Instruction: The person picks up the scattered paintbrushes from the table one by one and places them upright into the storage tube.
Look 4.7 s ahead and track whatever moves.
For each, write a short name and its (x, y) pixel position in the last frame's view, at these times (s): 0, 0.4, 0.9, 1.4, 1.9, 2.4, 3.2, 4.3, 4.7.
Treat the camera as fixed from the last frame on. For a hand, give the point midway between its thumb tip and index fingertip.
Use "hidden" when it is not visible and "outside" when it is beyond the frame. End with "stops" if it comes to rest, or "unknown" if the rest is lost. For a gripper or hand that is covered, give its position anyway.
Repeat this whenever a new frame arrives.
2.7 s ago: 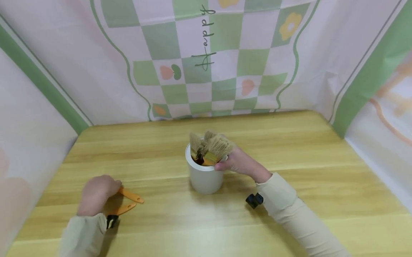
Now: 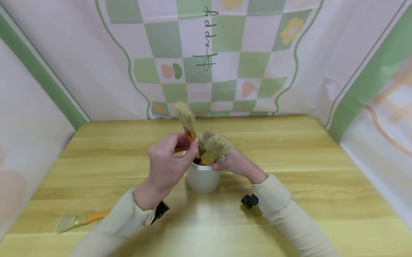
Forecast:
paintbrush with orange handle: (191, 136) (194, 138) (202, 154) (197, 156) (197, 156) (197, 156) (197, 156) (197, 156) hidden
paintbrush with orange handle: (91, 217) (91, 217) (91, 217) (91, 217) (98, 212) (96, 208) (101, 207) (154, 145) (194, 151)
left hand: (203, 140) (204, 140) (204, 150) (164, 169) (106, 215) (106, 208) (111, 206) (169, 154) (201, 158)

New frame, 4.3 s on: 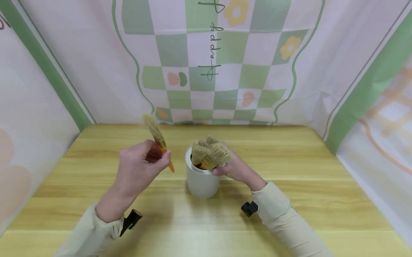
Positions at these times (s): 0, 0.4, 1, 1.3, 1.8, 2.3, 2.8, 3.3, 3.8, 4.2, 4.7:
paintbrush with orange handle: (161, 145) (198, 151) (196, 144) (195, 142) (196, 144) (200, 158) hidden hidden hidden hidden hidden
left hand: (173, 154) (203, 160) (205, 151) (204, 148) (205, 150) (194, 152) (177, 149) (177, 158) stops
right hand: (217, 155) (216, 156) (217, 153) (217, 153) (217, 154) (218, 152) (218, 152) (220, 153) (222, 155) (223, 157) (229, 163)

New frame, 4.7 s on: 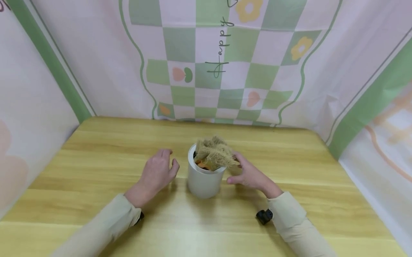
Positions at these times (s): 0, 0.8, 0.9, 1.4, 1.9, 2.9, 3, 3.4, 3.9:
left hand: (181, 157) (182, 156) (182, 156) (180, 157) (181, 154) (145, 146) (140, 146) (131, 147) (133, 148)
right hand: (233, 164) (253, 168) (258, 168) (286, 173) (285, 170) (280, 169) (279, 171) (280, 169) (285, 160)

